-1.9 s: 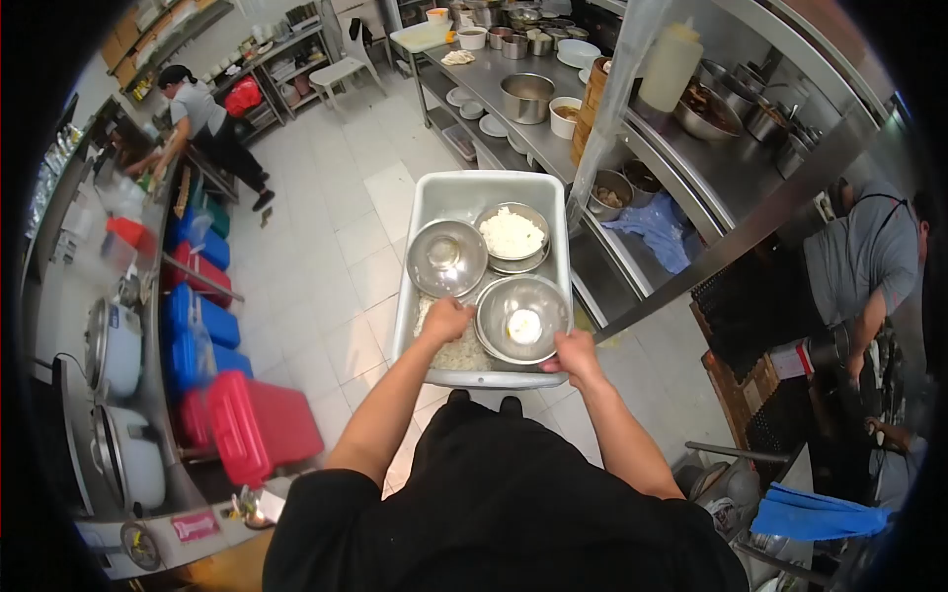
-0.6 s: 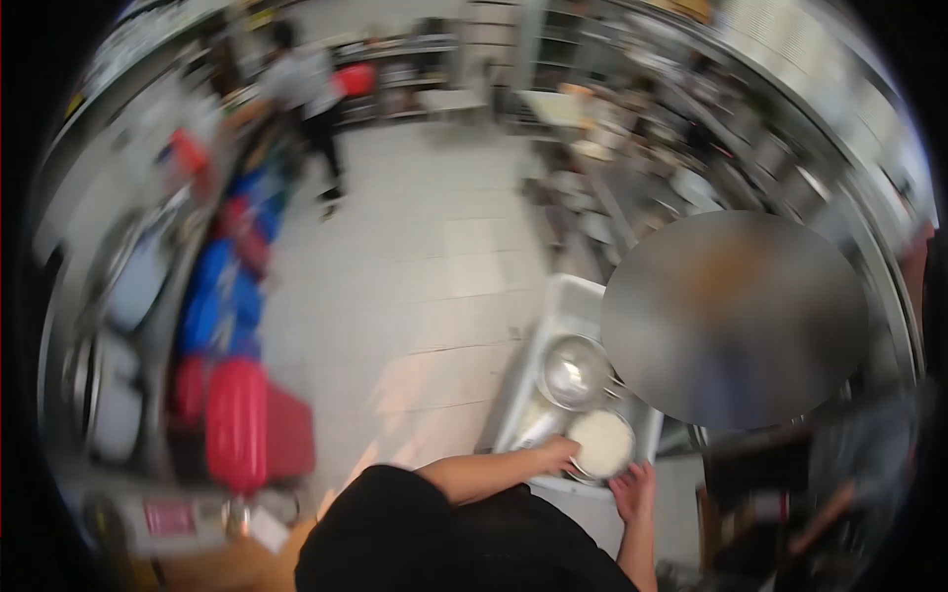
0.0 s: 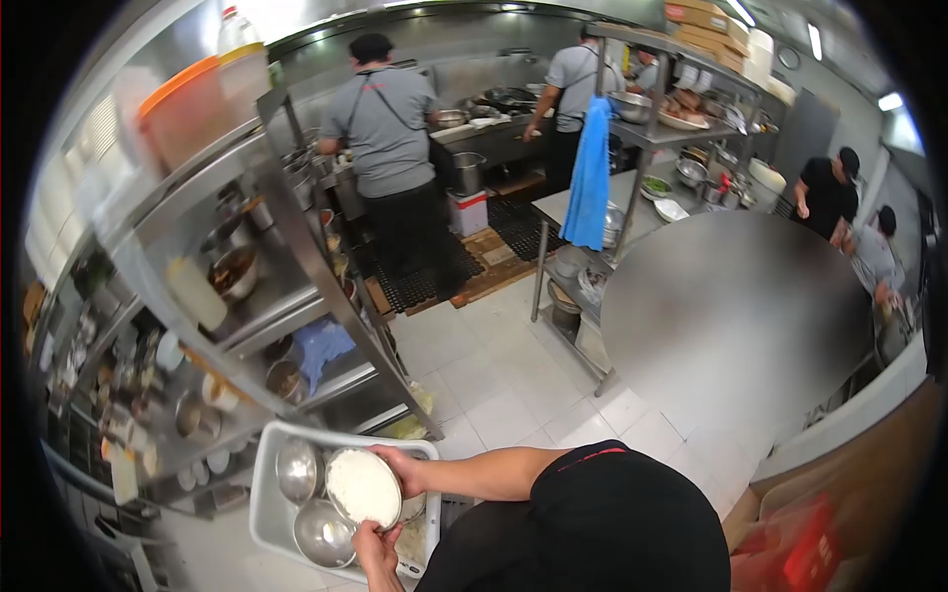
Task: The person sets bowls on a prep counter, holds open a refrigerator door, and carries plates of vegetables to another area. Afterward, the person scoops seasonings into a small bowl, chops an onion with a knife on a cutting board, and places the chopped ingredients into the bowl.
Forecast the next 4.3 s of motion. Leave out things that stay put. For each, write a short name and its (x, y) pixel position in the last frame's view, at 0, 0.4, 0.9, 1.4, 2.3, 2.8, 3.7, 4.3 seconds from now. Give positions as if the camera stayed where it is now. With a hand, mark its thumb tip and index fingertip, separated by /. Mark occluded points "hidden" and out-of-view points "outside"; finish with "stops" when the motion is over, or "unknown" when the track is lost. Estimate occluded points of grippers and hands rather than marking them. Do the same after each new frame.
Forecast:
steel bowl of white rice: (363, 488) (358, 491) (409, 487) (692, 338) (706, 225) (703, 218) stops
beige cloth: hidden (684, 239) (684, 239) (684, 239) (684, 239) (681, 237) (670, 267) (670, 267)
left hand: (376, 519)/(380, 514) (353, 517)/(349, 510) (426, 529)/(420, 529) (678, 339)/(677, 345) (706, 227)/(705, 230) (702, 241)/(693, 232) (652, 218)/(650, 219) (698, 225)/(693, 218)
right hand: (363, 444)/(344, 467) (371, 459)/(361, 473) (481, 470)/(464, 460) (708, 315)/(691, 319) (774, 410)/(775, 418) (791, 326)/(790, 332) (796, 304)/(796, 307) (780, 267)/(776, 266)

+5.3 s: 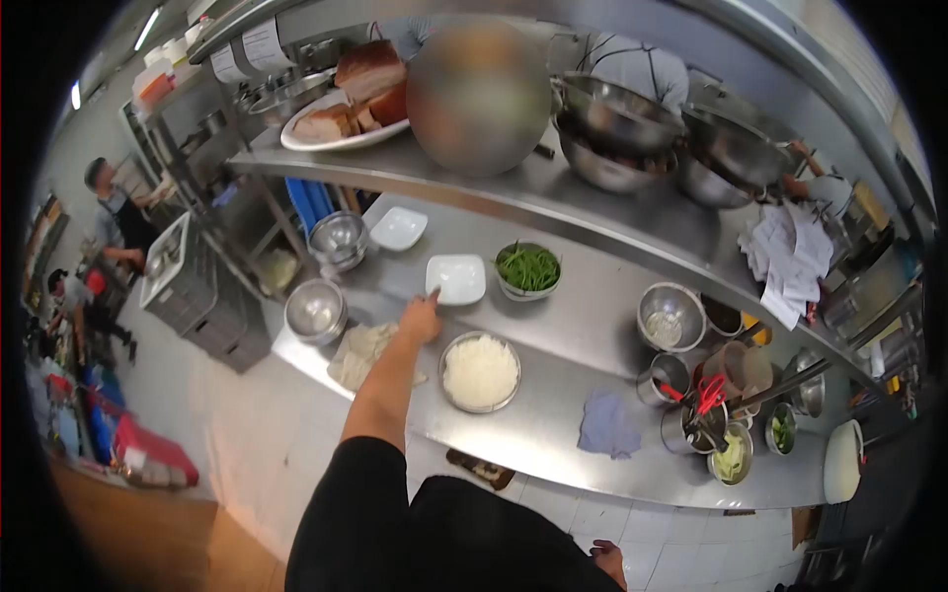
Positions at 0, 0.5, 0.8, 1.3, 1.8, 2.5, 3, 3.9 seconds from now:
white square dish: (455, 278) (431, 296) (435, 315) (567, 330) (586, 333) stops
left hand: (435, 313)/(436, 287) (418, 311)/(410, 310) (401, 308)/(403, 304) (540, 323)/(543, 313) (581, 378)/(575, 375) (693, 549)/(689, 550) (718, 490)/(710, 496) (662, 532)/(660, 533)
right hand: (595, 548)/(594, 540) (599, 486)/(597, 485) (589, 464)/(590, 460) (586, 470)/(591, 468) (598, 581)/(601, 574) (665, 590)/(661, 589) outside (691, 472)/(693, 467)

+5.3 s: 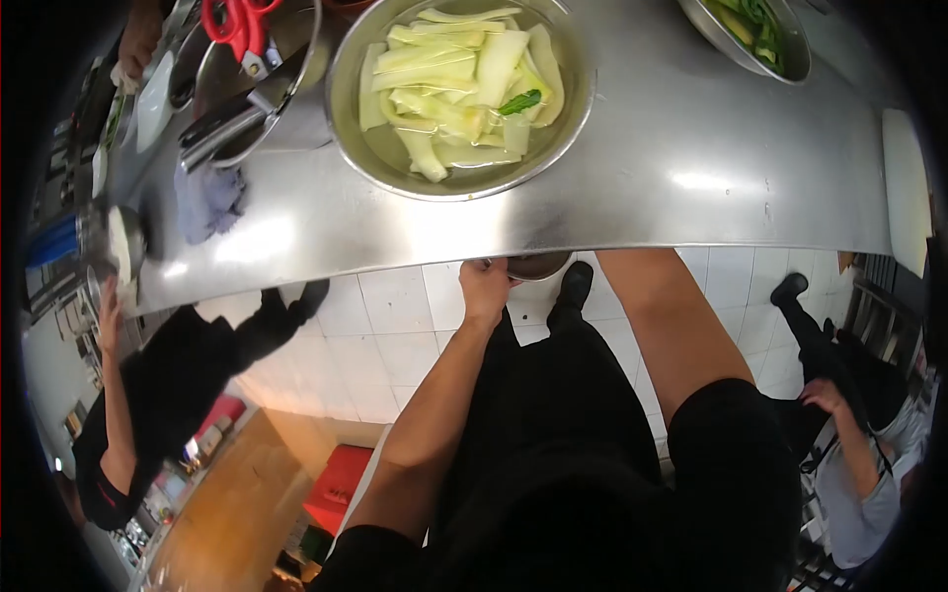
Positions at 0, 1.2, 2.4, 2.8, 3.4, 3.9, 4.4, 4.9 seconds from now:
steel bowl for chopped meat: (530, 265) (182, 257) hidden (158, 232) stops
steel bowl for garlic and scallions: hidden hidden hidden hidden hidden (674, 297) (741, 254) (689, 245)
left hand: (502, 250)/(508, 245) (172, 319)/(181, 295) (571, 393)/(563, 390) (528, 438)/(528, 434) (499, 384)/(497, 381) (660, 301)/(640, 279) (732, 259)/(709, 243) (677, 253)/(660, 231)
right hand: (565, 162)/(569, 147) (628, 382)/(622, 368) (668, 342)/(652, 341) (497, 151)/(496, 150) (548, 129)/(537, 120) (749, 186)/(750, 182) (781, 162)/(774, 145) (654, 158)/(645, 135)

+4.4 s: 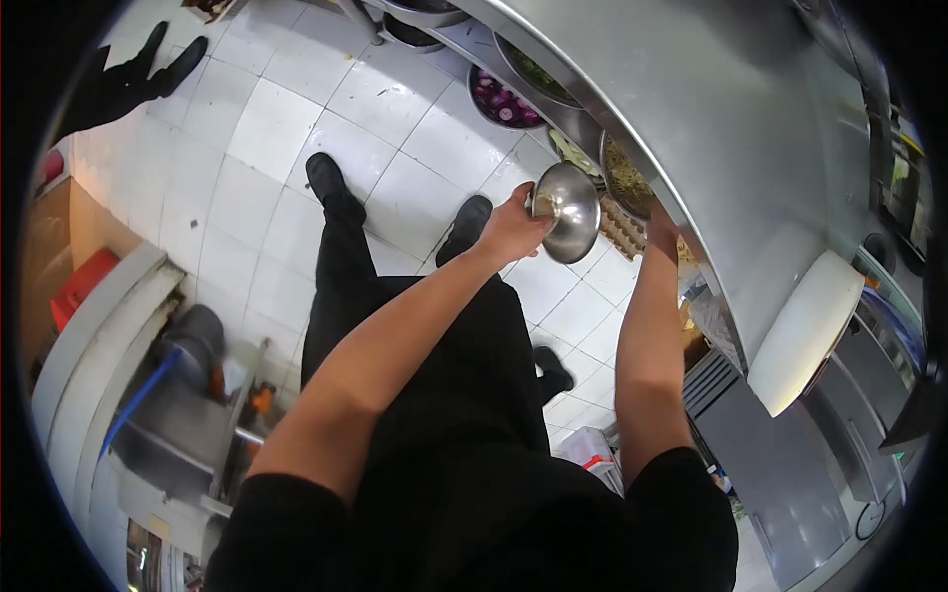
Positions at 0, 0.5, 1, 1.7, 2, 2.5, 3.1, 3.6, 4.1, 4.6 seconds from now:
steel bowl for garlic and scallions: (564, 212) (498, 143) (458, 113) (77, 214) hidden hidden hidden hidden hidden hidden
left hand: (549, 214)/(531, 187) (477, 152)/(476, 126) (444, 130)/(437, 106) (124, 207)/(146, 154) unknown
right hand: (686, 175)/(688, 161) (532, 49)/(543, 28) (567, 41)/(594, 28) (89, 161)/(96, 118) unknown

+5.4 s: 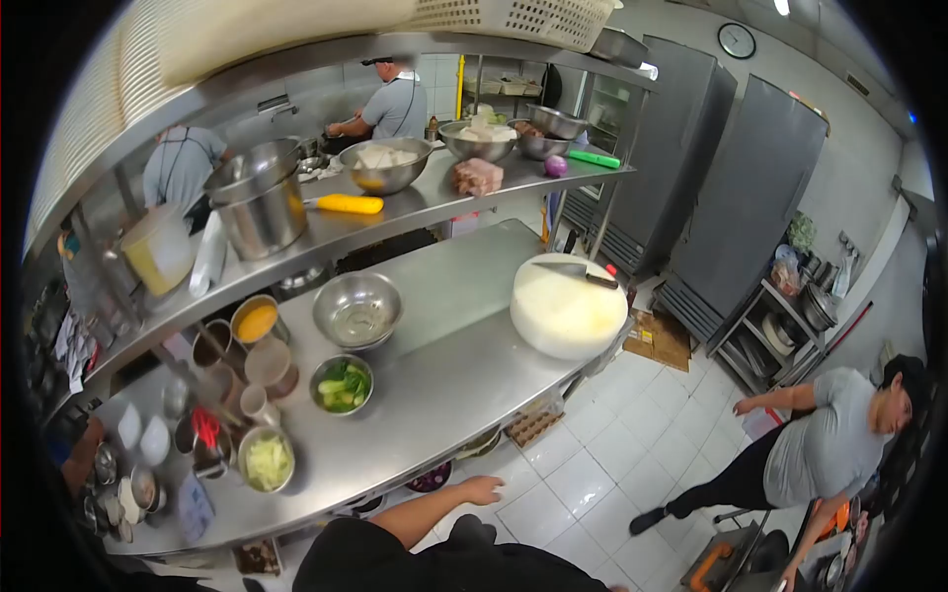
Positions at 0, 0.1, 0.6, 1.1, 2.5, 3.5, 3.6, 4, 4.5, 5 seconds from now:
left hand: (498, 497)/(503, 482) (537, 480)/(543, 465) (573, 434)/(574, 424) (556, 369)/(550, 358) (474, 213)/(465, 182) (449, 218)/(449, 191) (451, 221)/(447, 192) (451, 223)/(448, 195) (448, 221)/(445, 192) (457, 202)/(447, 191)
right hand: (601, 575)/(601, 572) (606, 565)/(605, 565) (628, 484)/(627, 481) (610, 277)/(604, 260) (617, 277)/(601, 261) (609, 276)/(594, 262) (607, 275)/(592, 261) (606, 277)/(590, 269) (599, 278)/(587, 256) (600, 275)/(592, 251)

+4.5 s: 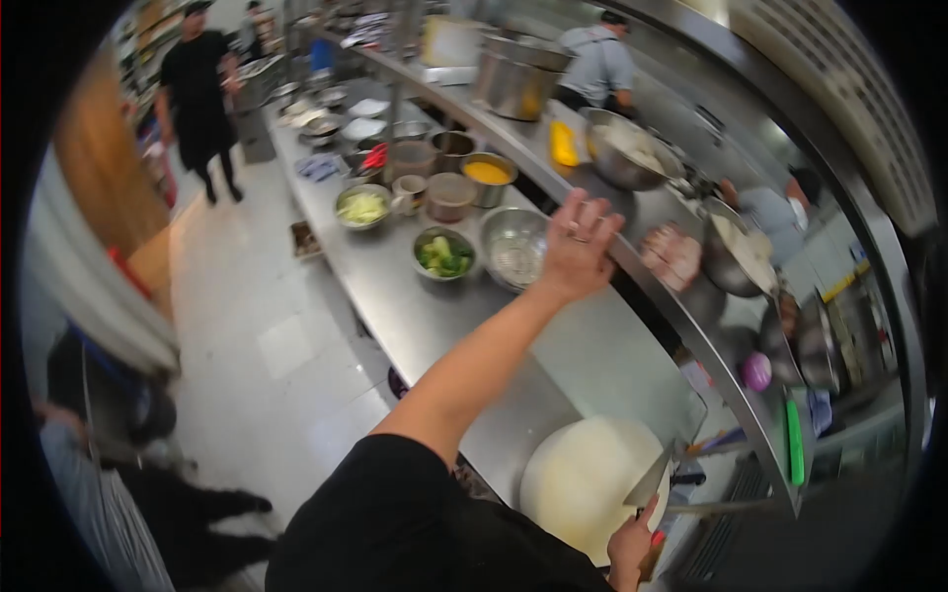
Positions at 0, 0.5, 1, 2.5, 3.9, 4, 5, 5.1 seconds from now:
chef's knife with dark handle: (650, 482) (661, 483) (652, 487) (621, 487) (646, 500) (644, 506) (643, 507) (649, 485)
left hand: (603, 252)/(619, 214) (629, 247)/(621, 214) (630, 250)/(619, 212) (628, 249)/(620, 212) (617, 250)/(625, 216) (617, 248)/(625, 215) (628, 251)/(624, 214) (627, 251)/(624, 214)
right hand: (630, 519)/(660, 495) (635, 519)/(669, 500) (629, 528)/(656, 509) (596, 530)/(619, 511) (647, 529)/(659, 508) (644, 533)/(654, 512) (640, 533)/(654, 512) (637, 527)/(651, 507)

